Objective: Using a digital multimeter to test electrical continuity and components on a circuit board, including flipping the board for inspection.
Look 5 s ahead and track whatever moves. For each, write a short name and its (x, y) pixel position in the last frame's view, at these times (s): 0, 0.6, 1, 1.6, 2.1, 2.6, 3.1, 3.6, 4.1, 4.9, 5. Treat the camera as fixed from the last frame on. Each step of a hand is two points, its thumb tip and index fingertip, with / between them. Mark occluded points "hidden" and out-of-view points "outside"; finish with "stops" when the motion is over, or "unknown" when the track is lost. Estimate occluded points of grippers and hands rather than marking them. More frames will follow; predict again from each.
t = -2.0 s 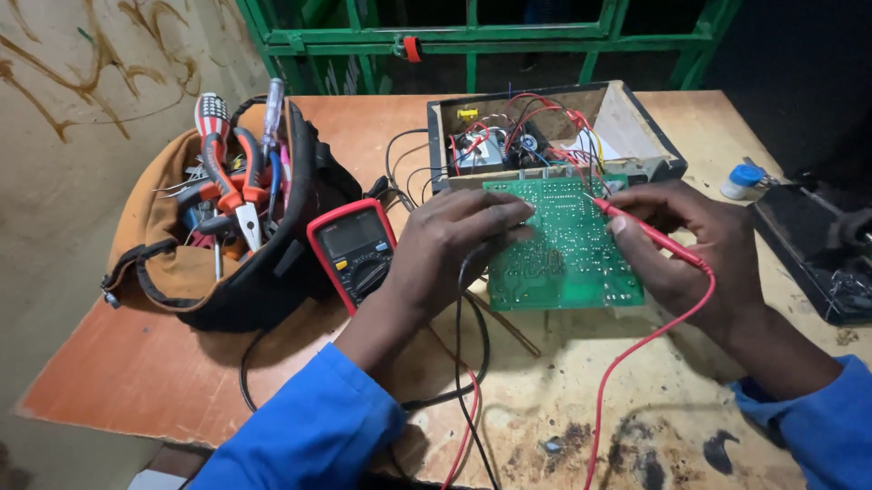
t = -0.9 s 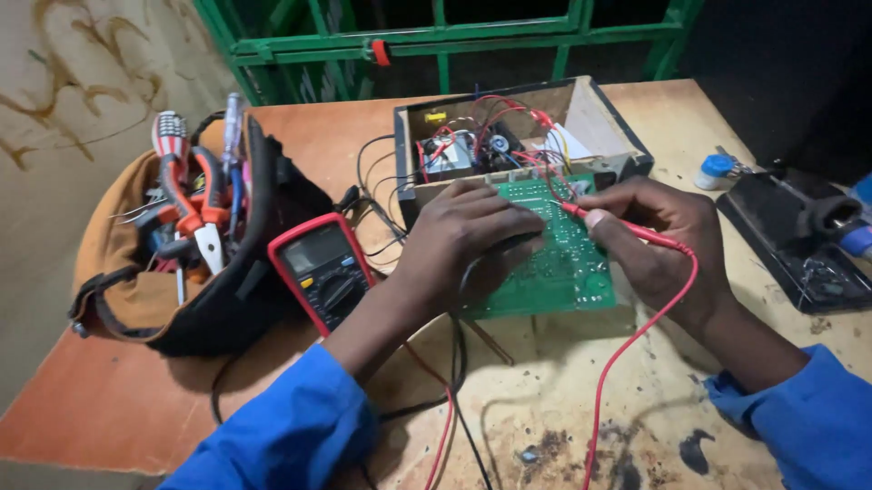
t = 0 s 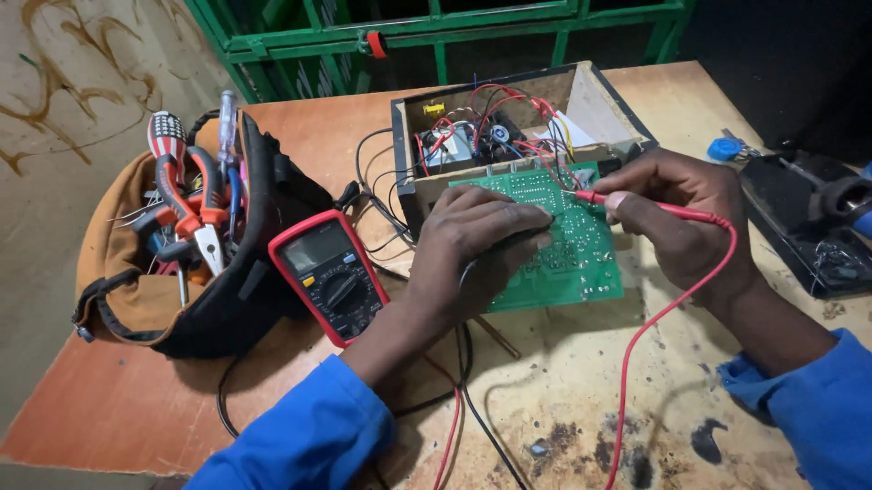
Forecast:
red test probe: (651, 208) (643, 214) (639, 216) (640, 216) (638, 232) (634, 230) (633, 231) (632, 236) (627, 229) (666, 210) (677, 200)
black test probe: (511, 241) (519, 243) (521, 243) (521, 242) (511, 237) (509, 234) (508, 235) (509, 237) (507, 236) (504, 233) (492, 236)
left hand: (551, 243)/(550, 224) (554, 240)/(559, 217) (554, 241)/(557, 221) (553, 237)/(557, 217) (543, 230)/(548, 208) (537, 225)/(544, 202) (537, 226)/(544, 203) (537, 225)/(544, 206) (535, 227)/(544, 207) (533, 229)/(535, 207) (521, 237)/(528, 218)
right hand: (607, 198)/(598, 190) (600, 203)/(592, 196) (600, 201)/(592, 198) (601, 205)/(596, 206) (599, 217)/(590, 217) (595, 215)/(586, 216) (598, 218)/(590, 216) (592, 223)/(586, 221) (592, 213)/(583, 208) (618, 202)/(613, 196) (627, 194)/(607, 179)

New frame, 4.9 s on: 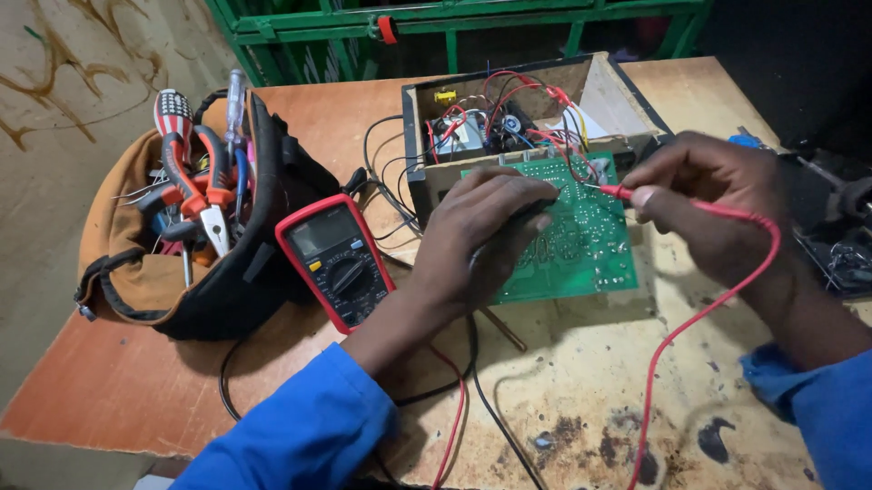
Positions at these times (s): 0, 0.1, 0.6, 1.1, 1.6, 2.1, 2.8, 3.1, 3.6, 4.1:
red test probe: (684, 204) (696, 194) (700, 208) (697, 216) (696, 218) (691, 222) (683, 244) stops
black test probe: (518, 222) (507, 225) (521, 257) (534, 253) (533, 252) (488, 234) (507, 272) stops
left hand: (548, 219)/(551, 196) (537, 225)/(543, 207) (555, 256)/(573, 231) (558, 255)/(584, 223) (560, 250)/(582, 221) (510, 240)/(528, 225) (532, 276)/(551, 268) stops
right hand: (634, 195)/(629, 188) (644, 186)/(623, 171) (629, 208)/(629, 197) (631, 219)/(629, 204) (634, 217)/(629, 207) (630, 233)/(637, 224) (629, 256)/(628, 249) (632, 258)/(629, 250) (631, 246)/(620, 242) (628, 251)/(625, 250)

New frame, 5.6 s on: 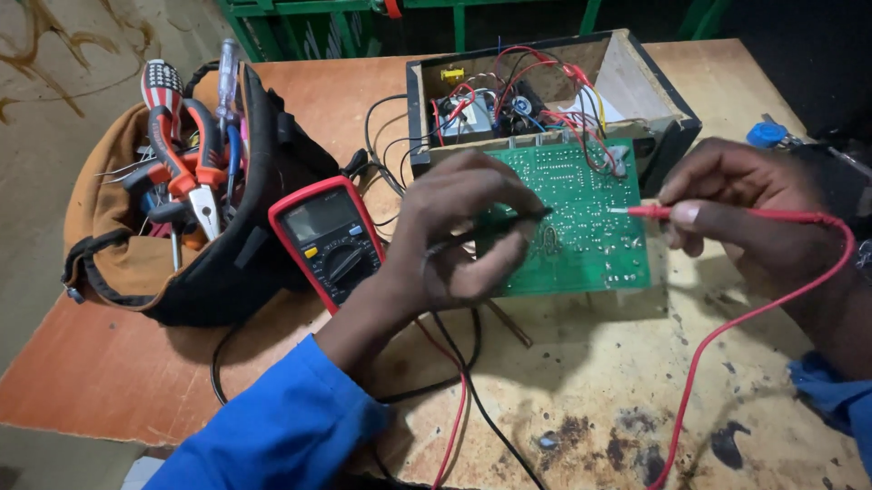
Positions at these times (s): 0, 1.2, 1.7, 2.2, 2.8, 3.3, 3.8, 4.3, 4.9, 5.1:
red test probe: (725, 215) (670, 254) (670, 253) (664, 252) (670, 248) (668, 250) (667, 250) (665, 250) (638, 267) (637, 268)
black test probe: (493, 229) (486, 268) (486, 263) (485, 265) (477, 261) (473, 259) (474, 261) (478, 272) stops
left hand: (527, 227)/(540, 217) (519, 267)/(533, 262) (516, 268)/(532, 260) (516, 268)/(530, 262) (511, 267)/(522, 262) (505, 264)/(523, 256) (515, 264)/(519, 263) (509, 273)/(518, 269) (490, 278)/(519, 264) (500, 274)/(516, 265)
right hand: (673, 212)/(666, 202) (620, 263)/(617, 251) (618, 262)/(613, 251) (615, 261)/(607, 244) (617, 254)/(614, 243) (618, 254)/(611, 242) (615, 257)/(610, 246) (616, 254)/(612, 240) (601, 276)/(583, 254) (600, 280)/(583, 254)

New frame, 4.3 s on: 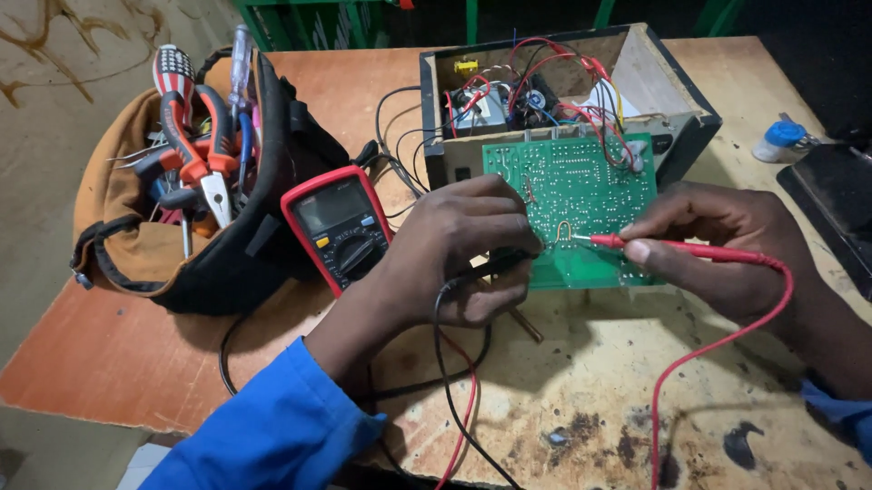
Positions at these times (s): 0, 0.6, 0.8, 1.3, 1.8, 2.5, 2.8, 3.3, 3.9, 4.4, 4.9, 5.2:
red test probe: (681, 249) (654, 265) (653, 266) (652, 268) (659, 266) (649, 274) (618, 294) (617, 293) (679, 227) (682, 212) (683, 197) (657, 231)
black test probe: (492, 267) (494, 266) (494, 267) (495, 265) (498, 278) (287, 231) (283, 255) (295, 256) (478, 293) (531, 238) (526, 233) (536, 231)
left hand: (525, 269)/(533, 264) (504, 273)/(534, 259) (514, 270)/(532, 261) (520, 258)/(533, 261) (549, 249)/(554, 253) (326, 189)/(332, 155) (319, 234)/(315, 196) (323, 235)/(325, 210) (539, 236)/(549, 184) (574, 207)/(573, 202) (568, 219)/(566, 203) (566, 215)/(571, 199)
right hand: (630, 252)/(627, 238) (615, 274)/(597, 251) (614, 278)/(597, 251) (611, 279)/(591, 256) (620, 270)/(605, 250) (608, 282)/(579, 248) (586, 308)/(553, 265) (585, 306)/(552, 267) (640, 221)/(625, 189) (627, 205)/(617, 185) (632, 178)/(614, 184) (609, 211)/(597, 196)

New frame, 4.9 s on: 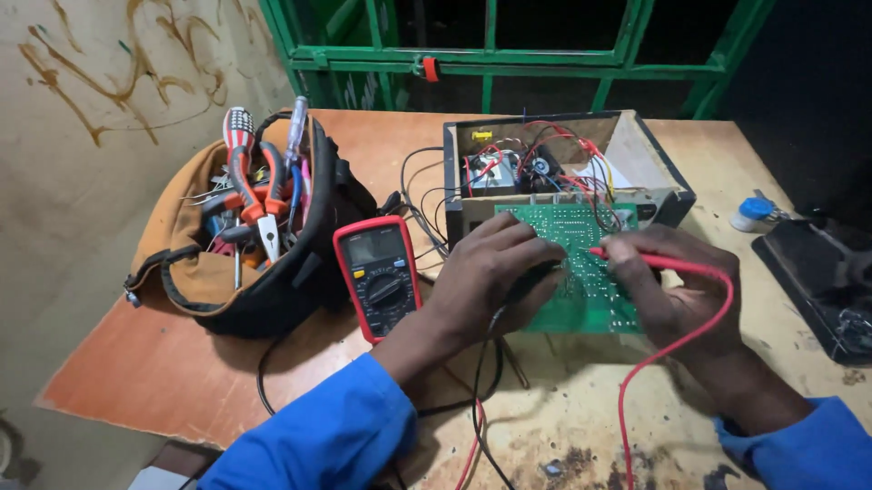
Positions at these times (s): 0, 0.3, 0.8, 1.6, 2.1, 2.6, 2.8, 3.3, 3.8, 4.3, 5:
green circuit board with gold heatsink: (567, 267) (567, 267) (567, 267) (567, 267) (586, 265) (596, 257) (593, 252) (582, 236) (580, 243) stops
red test probe: (658, 261) (639, 288) (635, 293) (705, 239) (717, 250) (739, 237) (736, 235) (719, 214) (730, 226) (734, 224) (737, 221)
black test probe: (527, 283) (536, 282) (532, 281) (510, 253) (512, 261) (514, 253) (511, 249) (500, 241) stops
left hand: (563, 274)/(561, 260) (562, 270)/(566, 256) (564, 273)/(568, 259) (537, 353)/(539, 193) (548, 350)/(547, 208) (558, 347)/(549, 202) (556, 337)/(548, 198) (543, 317)/(542, 185) (548, 336)/(536, 187) (540, 346)/(531, 186) (545, 338)/(538, 189)
right hand: (616, 243)/(603, 247) (598, 268)/(588, 256) (592, 274)/(584, 258) (670, 198)/(656, 192) (663, 214)/(661, 197) (680, 211)/(701, 183) (677, 220)/(700, 179) (650, 264)/(696, 160) (656, 254)/(691, 163) (667, 258)/(696, 161) (672, 260)/(703, 160)

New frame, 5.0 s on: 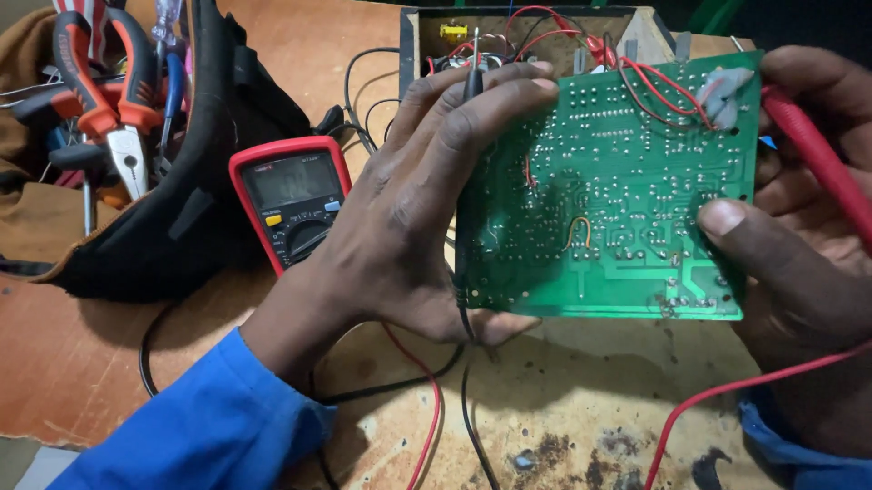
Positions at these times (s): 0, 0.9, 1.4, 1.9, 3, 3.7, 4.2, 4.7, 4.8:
green circuit board with gold heatsink: (606, 195) (602, 196) (605, 200) (611, 197) (622, 207) (632, 211) (608, 223) (629, 189) (617, 183)
red test probe: (823, 161) (815, 160) (817, 159) (818, 153) (811, 115) (825, 248) (822, 251) (819, 253) (807, 252)
black test probe: (466, 184) (463, 186) (460, 185) (472, 191) (435, 192) (437, 182) (439, 176) hidden hidden
left hand: (529, 331)/(536, 95) (527, 336)/(535, 95) (524, 344)/(530, 97) (543, 323)/(547, 105) (515, 309)/(520, 114) (485, 211)/(559, 236) (485, 234)/(522, 170) (454, 193)/(520, 199) (456, 172)/(537, 189)
right hand: (716, 217)/(777, 63) (706, 229)/(765, 63) (718, 227)/(770, 66) (723, 232)/(778, 66) (802, 127)/(786, 74) (744, 156)/(718, 112) unknown

